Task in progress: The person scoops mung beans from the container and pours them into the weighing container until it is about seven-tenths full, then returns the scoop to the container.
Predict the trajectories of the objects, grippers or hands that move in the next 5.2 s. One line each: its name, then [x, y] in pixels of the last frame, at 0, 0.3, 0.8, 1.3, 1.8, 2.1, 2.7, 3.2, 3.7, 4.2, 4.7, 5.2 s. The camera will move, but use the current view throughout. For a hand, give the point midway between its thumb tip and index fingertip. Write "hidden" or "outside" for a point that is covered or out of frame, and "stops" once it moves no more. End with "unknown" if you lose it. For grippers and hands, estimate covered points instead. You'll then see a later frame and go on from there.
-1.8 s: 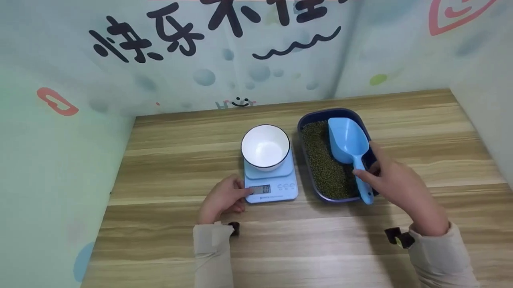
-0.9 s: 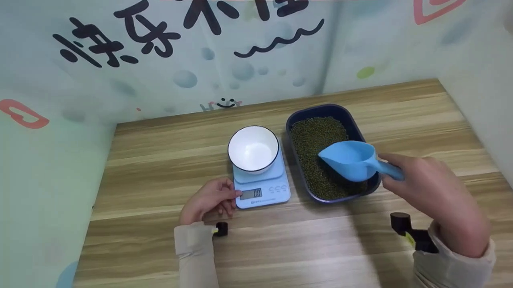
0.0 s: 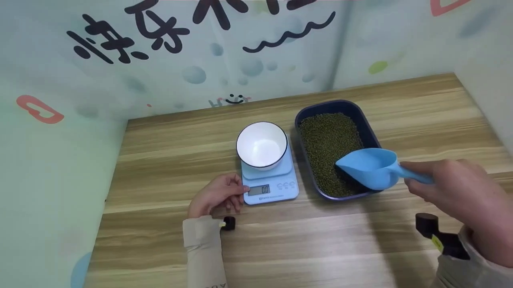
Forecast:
light blue plastic scoop: [374, 168] [369, 168] [363, 165] [355, 158] [352, 152] [346, 147] [341, 143] [336, 138] stops
right hand: [405, 165] [398, 165] [390, 162] [375, 155] [368, 151] [362, 151] [354, 151] stops

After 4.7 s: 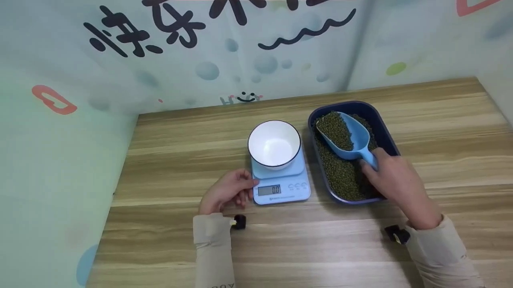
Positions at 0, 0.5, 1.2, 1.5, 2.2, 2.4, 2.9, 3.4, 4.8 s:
light blue plastic scoop: [349, 139] [348, 137] [349, 135] [349, 133] [348, 133] [346, 135] [342, 138] [338, 134] [295, 135]
right hand: [368, 156] [367, 156] [369, 156] [369, 155] [369, 155] [368, 156] [362, 159] [361, 151] [321, 144]

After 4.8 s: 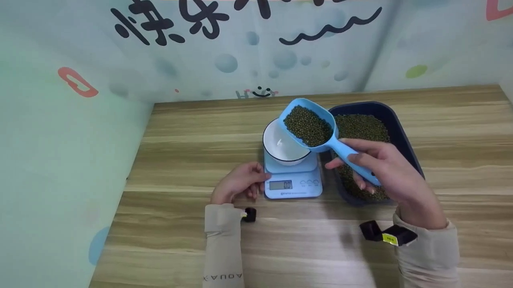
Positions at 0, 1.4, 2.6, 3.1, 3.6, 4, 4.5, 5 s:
right hand: [339, 141] [329, 145] stops

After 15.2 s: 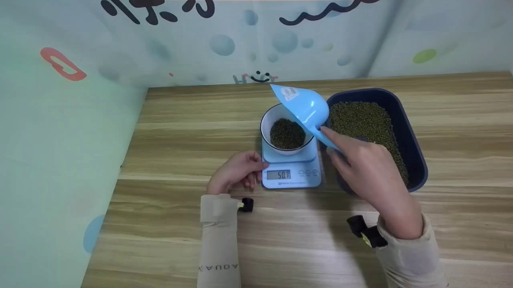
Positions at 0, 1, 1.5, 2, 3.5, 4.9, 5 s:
light blue plastic scoop: [305, 112] [302, 110] [306, 111] [303, 101] [385, 129] [390, 147] [387, 146]
right hand: [324, 134] [325, 131] [328, 132] [337, 131] [415, 124] [422, 138] [416, 140]

